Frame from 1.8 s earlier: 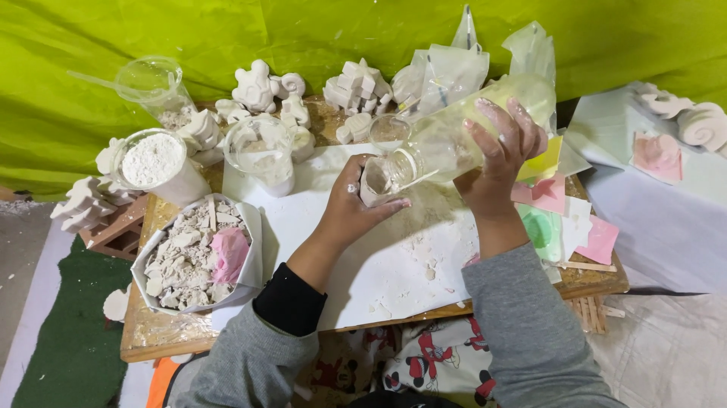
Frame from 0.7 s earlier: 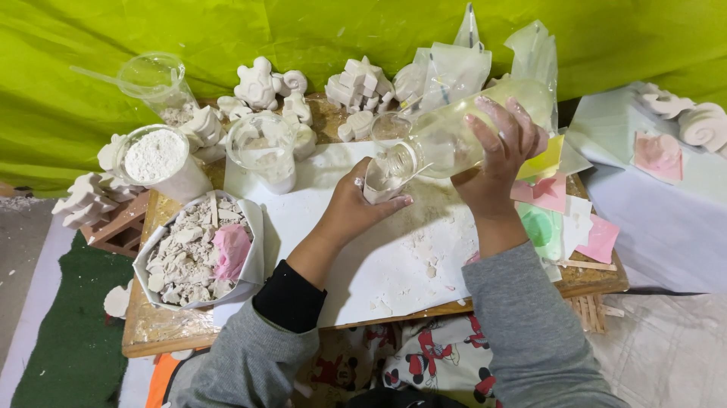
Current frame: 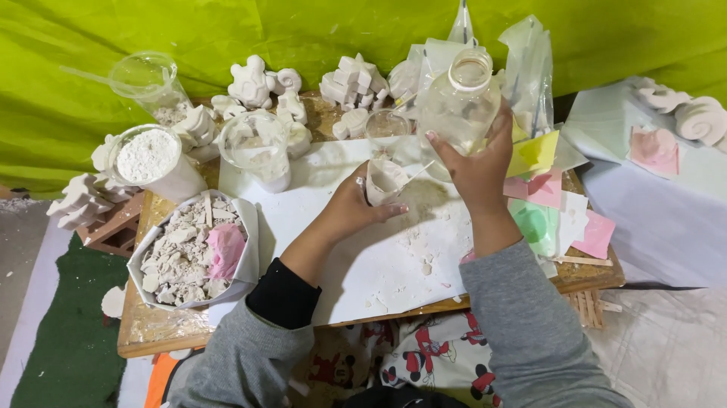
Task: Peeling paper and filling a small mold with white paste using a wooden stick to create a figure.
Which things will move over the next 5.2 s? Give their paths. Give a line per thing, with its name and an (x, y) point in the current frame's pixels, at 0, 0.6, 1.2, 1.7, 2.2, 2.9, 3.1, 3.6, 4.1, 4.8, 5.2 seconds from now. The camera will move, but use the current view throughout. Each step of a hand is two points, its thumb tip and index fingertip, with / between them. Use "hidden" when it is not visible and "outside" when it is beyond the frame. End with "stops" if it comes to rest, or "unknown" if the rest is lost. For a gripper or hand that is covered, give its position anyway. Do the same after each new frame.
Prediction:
paste-coated wooden stick: (415, 176) (402, 171) (401, 161) (395, 182) (394, 179) (404, 170) (392, 180) (401, 167) (389, 178) (402, 170) (405, 174)
right hand: (434, 139)/(499, 95) (455, 147)/(506, 122) (396, 158)/(389, 154) (383, 181)/(384, 184) (388, 178)/(382, 180) (402, 168)/(389, 171) (388, 179)/(380, 185) (401, 164)/(390, 169) (386, 177)/(377, 181) (403, 169)/(394, 172) (401, 173)/(394, 184)

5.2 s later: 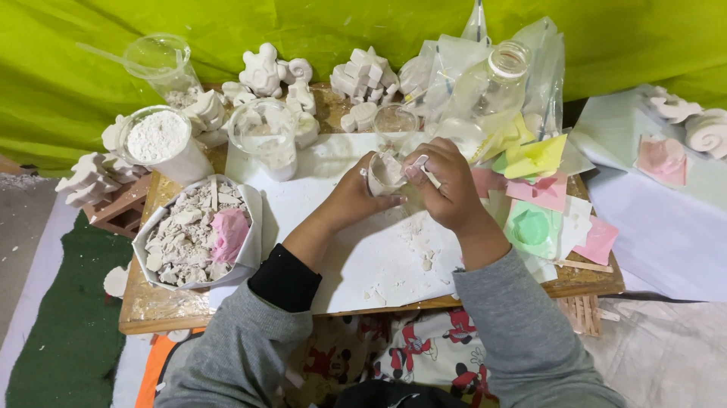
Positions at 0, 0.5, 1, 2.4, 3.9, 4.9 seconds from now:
paste-coated wooden stick: (415, 167) (409, 162) (399, 167) (413, 168) (396, 174) (399, 179)
left hand: (406, 201)/(395, 162) (407, 205)/(401, 166) (403, 205)/(399, 168) (403, 210)/(403, 169) (400, 209)/(402, 171) (404, 212)/(403, 182)
right hand: (410, 166)/(403, 176) (407, 160)/(401, 162) (400, 164)/(391, 169) (411, 163)/(404, 172) (389, 173)/(386, 183) (389, 182)/(386, 196)

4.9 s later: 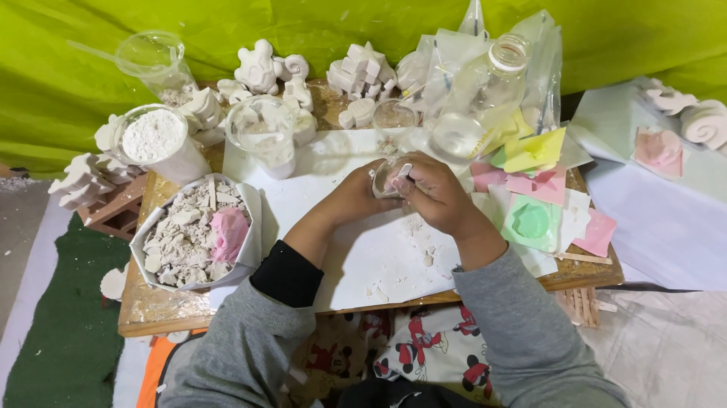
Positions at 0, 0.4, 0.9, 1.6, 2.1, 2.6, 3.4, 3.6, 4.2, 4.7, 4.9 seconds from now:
left hand: (406, 208)/(403, 177) (408, 200)/(402, 167) (407, 201)/(403, 168) (407, 212)/(406, 180) (384, 220)/(383, 178) (381, 217)/(384, 177) (376, 212)/(376, 179) stops
right hand: (391, 178)/(388, 191) (402, 163)/(399, 175) (404, 163)/(394, 175) (387, 173)/(385, 188) (381, 174)/(380, 191) (378, 175)/(377, 191) (380, 172)/(386, 187) (386, 169)/(381, 176) (383, 173)/(388, 189) (385, 166)/(379, 172) (387, 171)/(386, 178)

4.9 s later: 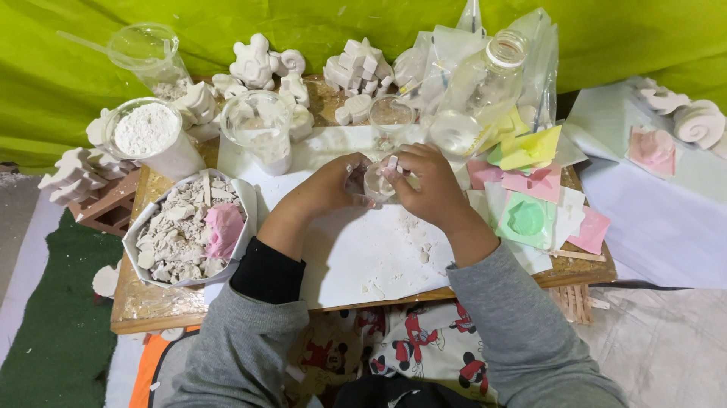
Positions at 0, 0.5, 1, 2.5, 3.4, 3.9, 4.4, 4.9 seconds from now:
large clear cup with a little plaster powder: (259, 131) (259, 131) (259, 131) (260, 126) (346, 147) (358, 163) (358, 159) (354, 149)
left hand: (370, 208)/(372, 178) (369, 206)/(372, 178) (370, 205)/(374, 177) (295, 127)/(223, 122) (363, 155)/(333, 110) (371, 163)/(346, 129) (368, 158)/(342, 124) (365, 148)/(341, 115)
right hand: (384, 166)/(383, 174) (396, 150)/(389, 156) (382, 157)/(377, 164) (406, 151)/(412, 130) (375, 184)/(370, 168) (385, 181)/(373, 174) (383, 181)/(369, 179) (386, 169)/(373, 168)

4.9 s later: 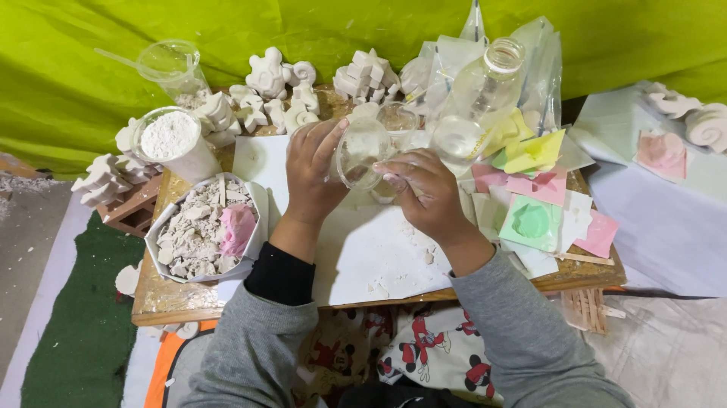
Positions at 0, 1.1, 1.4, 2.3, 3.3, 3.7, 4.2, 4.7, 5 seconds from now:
large clear cup with a little plaster powder: (359, 154) (361, 148) (351, 141) (334, 134) (348, 140) (361, 157) (368, 155) (362, 141) (362, 141)
clear plastic spoon: (368, 169) (391, 146) (409, 145) (418, 167) (417, 166) (403, 157) (382, 172) (380, 162) (377, 159)
left hand: (370, 153)/(346, 122) (376, 165)/(343, 115) (362, 159)/(327, 114) (347, 155)/(308, 111) (363, 161)/(327, 108) (379, 173)/(352, 115) (379, 171)/(357, 121) (361, 163)/(344, 110) (359, 163)/(346, 112)
right hand: (388, 172)/(376, 171) (450, 134)/(438, 134) (483, 129)/(470, 126) (451, 141)/(443, 140) (436, 172)/(428, 153) (450, 178)/(441, 164) (401, 179)/(388, 173) (413, 157)/(397, 157) (419, 154)/(404, 152)

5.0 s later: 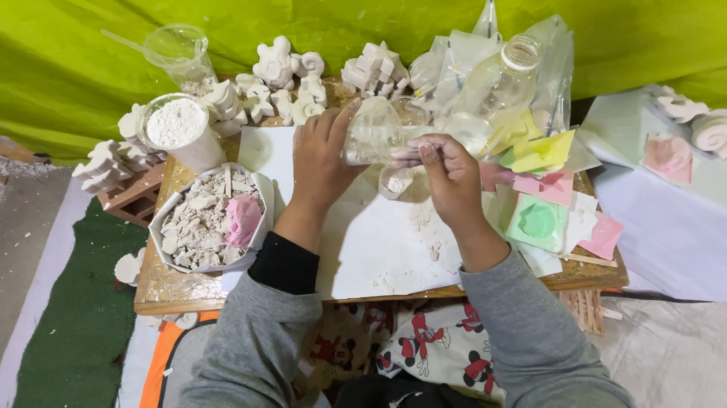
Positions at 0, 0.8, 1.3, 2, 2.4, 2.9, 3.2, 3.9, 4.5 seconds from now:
large clear cup with a little plaster powder: (370, 133) (371, 136) (363, 131) (352, 121) (353, 120) (356, 121) (364, 132) (374, 139) (377, 138)
clear plastic spoon: (386, 152) (408, 137) (428, 139) (427, 166) (428, 168) (427, 158) (414, 134) (386, 164) (399, 147)
left hand: (366, 156)/(356, 103) (380, 165)/(356, 108) (376, 161)/(346, 104) (367, 145)/(327, 101) (367, 146)/(329, 100) (367, 149)/(333, 102) (372, 155)/(347, 107) (374, 156)/(362, 110) (373, 156)/(360, 107)
right hand: (429, 147)/(414, 145) (481, 127)/(467, 123) (505, 124)/(492, 118) (481, 133)/(467, 138) (475, 131)/(462, 143) (493, 131)/(478, 140) (510, 131)/(497, 136) (407, 170)/(399, 169) (452, 139)/(441, 137)

